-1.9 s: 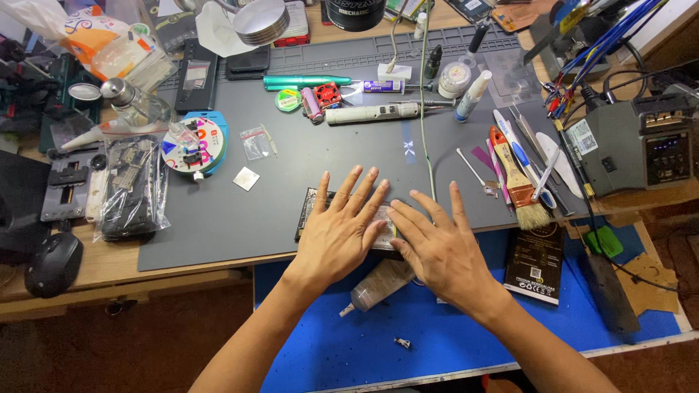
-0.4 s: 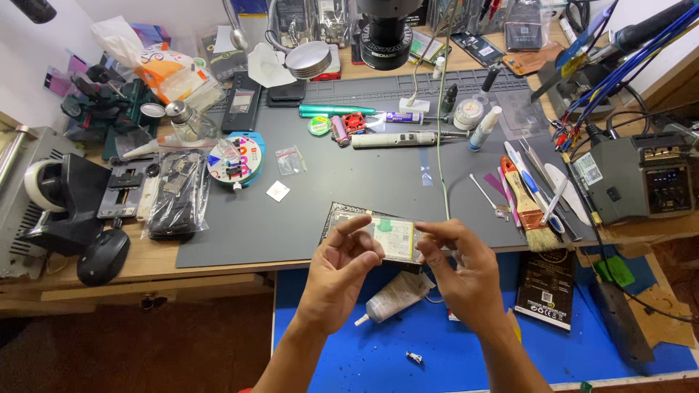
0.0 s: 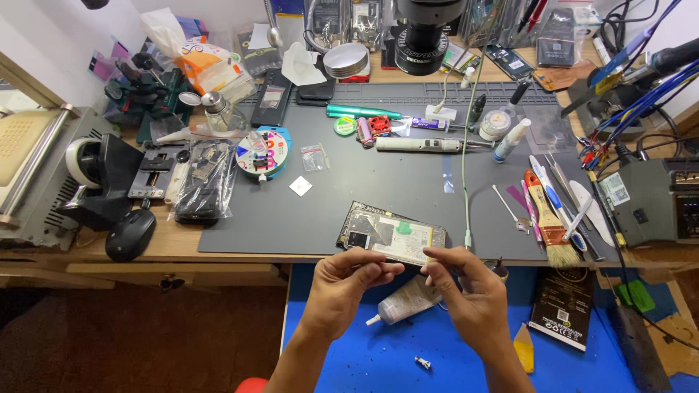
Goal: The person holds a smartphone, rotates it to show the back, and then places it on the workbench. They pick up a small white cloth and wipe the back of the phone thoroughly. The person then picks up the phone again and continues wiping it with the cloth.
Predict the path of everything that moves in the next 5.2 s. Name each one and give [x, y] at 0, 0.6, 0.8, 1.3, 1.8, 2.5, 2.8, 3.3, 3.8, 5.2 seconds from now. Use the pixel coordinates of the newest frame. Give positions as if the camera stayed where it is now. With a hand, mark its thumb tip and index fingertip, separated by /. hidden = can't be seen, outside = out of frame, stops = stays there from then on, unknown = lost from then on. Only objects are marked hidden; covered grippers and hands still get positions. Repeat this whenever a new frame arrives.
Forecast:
left hand: [379, 268]/[382, 260] [382, 281]/[386, 285] [363, 275]/[376, 274] [373, 298]/[354, 311] [360, 304]/[373, 262] [368, 308]/[372, 302] [375, 308]/[384, 301] [363, 293]/[369, 313] [382, 309]/[395, 295] [406, 336]/[427, 309]
right hand: [432, 269]/[427, 252] [405, 298]/[400, 280] [405, 302]/[399, 284] [380, 311]/[376, 291] [414, 301]/[408, 312] [375, 326]/[376, 287] [390, 320]/[387, 288] [391, 320]/[385, 293] [407, 311]/[406, 286] [441, 309]/[428, 327]

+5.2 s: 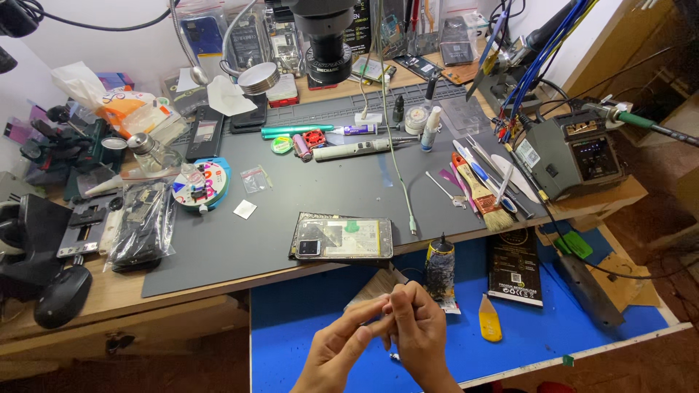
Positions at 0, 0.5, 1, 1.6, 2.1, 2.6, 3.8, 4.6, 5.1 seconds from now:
left hand: [367, 327]/[385, 298] [355, 317]/[353, 328] [336, 308]/[335, 337] [341, 303]/[348, 310] [344, 303]/[353, 305] [306, 287]/[343, 311] [326, 299]/[366, 277] [343, 311]/[368, 287] [341, 304]/[353, 288]
right hand: [397, 293]/[391, 316] [382, 294]/[370, 286] [371, 301]/[360, 294] [381, 304]/[378, 325] [361, 306]/[356, 293] [374, 300]/[370, 293] [362, 279]/[349, 283] [365, 283]/[360, 291] [384, 270]/[376, 272]

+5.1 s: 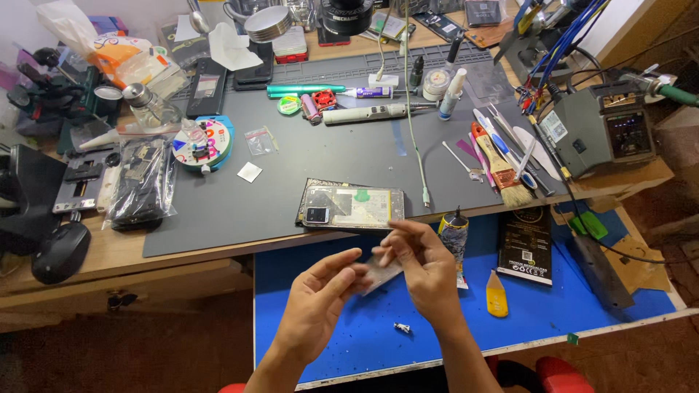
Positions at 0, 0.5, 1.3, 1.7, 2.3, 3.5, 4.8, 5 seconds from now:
small white cloth: [232, 48] [232, 48] [232, 48] [232, 48] [232, 48] [232, 39] [185, 106] [151, 73]
left hand: [349, 272]/[361, 257] [338, 264]/[351, 256] [316, 269]/[319, 306] [356, 297]/[353, 249] [341, 263]/[348, 256] [184, 229]/[199, 204] [207, 226]/[215, 206] [207, 227]/[217, 209]
right hand: [396, 240]/[387, 242] [382, 255]/[374, 239] [377, 266]/[360, 287] [396, 302]/[354, 235] [447, 237]/[454, 205] [223, 78]/[219, 66] [177, 115]/[169, 101] [138, 82]/[138, 74]

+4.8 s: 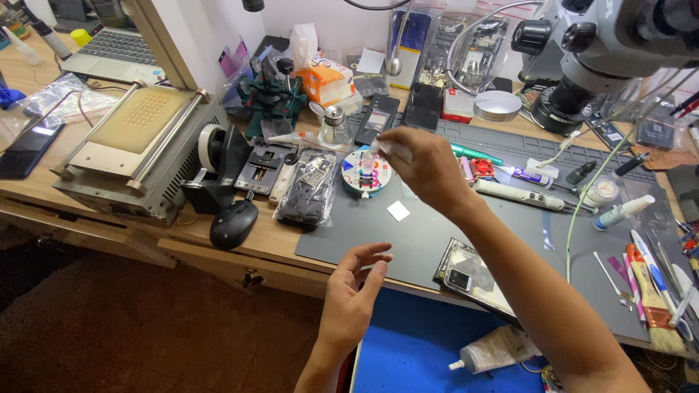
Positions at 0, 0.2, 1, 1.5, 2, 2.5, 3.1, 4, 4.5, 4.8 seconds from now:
small white cloth: [383, 147] [355, 107] [342, 96] [334, 108] [332, 104] [339, 89] [561, 257] [508, 275] [450, 241] [484, 260]
translucent squeeze tube with white nozzle: [297, 138] [297, 138] [297, 138] [299, 136] [305, 139] [311, 135] [315, 129] stops
left hand: [382, 263]/[388, 246] [382, 264]/[389, 249] [305, 212]/[309, 198] [277, 144]/[276, 132] [287, 139]/[285, 134] [306, 123]/[303, 118] [319, 144]/[321, 133] [500, 309]/[499, 295] [496, 316]/[496, 293] [496, 314]/[499, 292]
right hand: [380, 156]/[380, 143] [347, 113]/[349, 107] [334, 110]/[328, 114] [333, 116]/[329, 116] [334, 115]/[329, 117] [343, 106]/[338, 107] [560, 271]/[553, 249] [503, 297]/[492, 274] [447, 252]/[443, 252] [477, 265]/[479, 270]

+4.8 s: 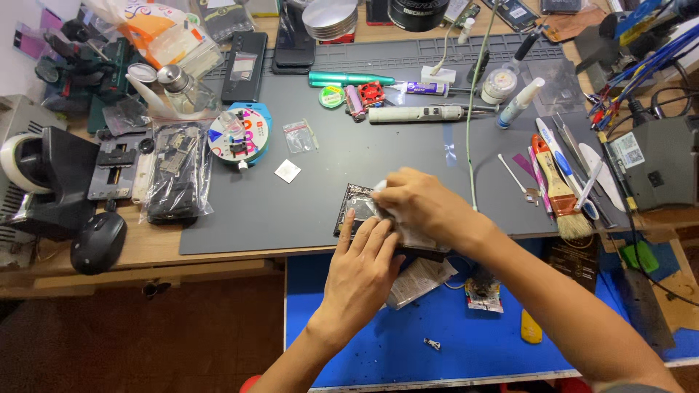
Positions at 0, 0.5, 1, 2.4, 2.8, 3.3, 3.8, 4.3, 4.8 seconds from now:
small white cloth: [386, 196] [452, 204] [451, 235] [412, 230] [391, 205] [362, 201] [354, 210] [342, 215] [366, 167]
left hand: [400, 252]/[397, 229] [400, 237]/[396, 229] [397, 228]/[399, 218] [377, 233]/[396, 216] [329, 226]/[342, 197] [330, 231]/[329, 208] [305, 221]/[307, 202] [306, 221]/[306, 201] [314, 223]/[312, 205]
right hand: [379, 204]/[383, 208] [449, 216]/[441, 217] [454, 252]/[436, 244] [418, 240]/[411, 236] [385, 228]/[377, 224] [361, 217]/[357, 219] [356, 224]/[350, 229] [349, 225]/[340, 228] [361, 182]/[352, 181]

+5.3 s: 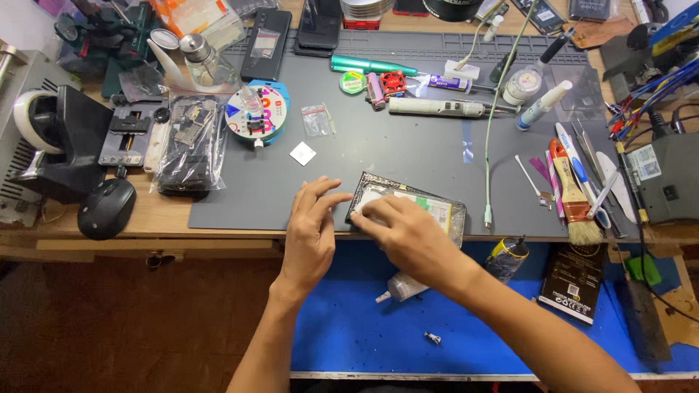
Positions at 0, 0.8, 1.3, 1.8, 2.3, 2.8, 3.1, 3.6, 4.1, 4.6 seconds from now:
small white cloth: [369, 202] [466, 239] [390, 188] [385, 177] [391, 197] [427, 211] [396, 202] [446, 232] [521, 269] [565, 301]
left hand: [330, 206]/[351, 196] [335, 212]/[349, 200] [370, 214]/[367, 202] [379, 224]/[363, 204] [380, 225]/[363, 205] [371, 217]/[365, 203] [388, 221]/[392, 206] [400, 220]/[402, 214] [400, 220]/[404, 213] [451, 335]/[450, 321]
right hand: [367, 222]/[360, 218] [453, 250]/[448, 242] [386, 200]/[381, 200] [380, 192]/[379, 194] [390, 206]/[388, 208] [424, 228]/[407, 219] [413, 208]/[399, 202] [443, 254]/[426, 234] [523, 274]/[517, 250] [544, 282]/[543, 271]

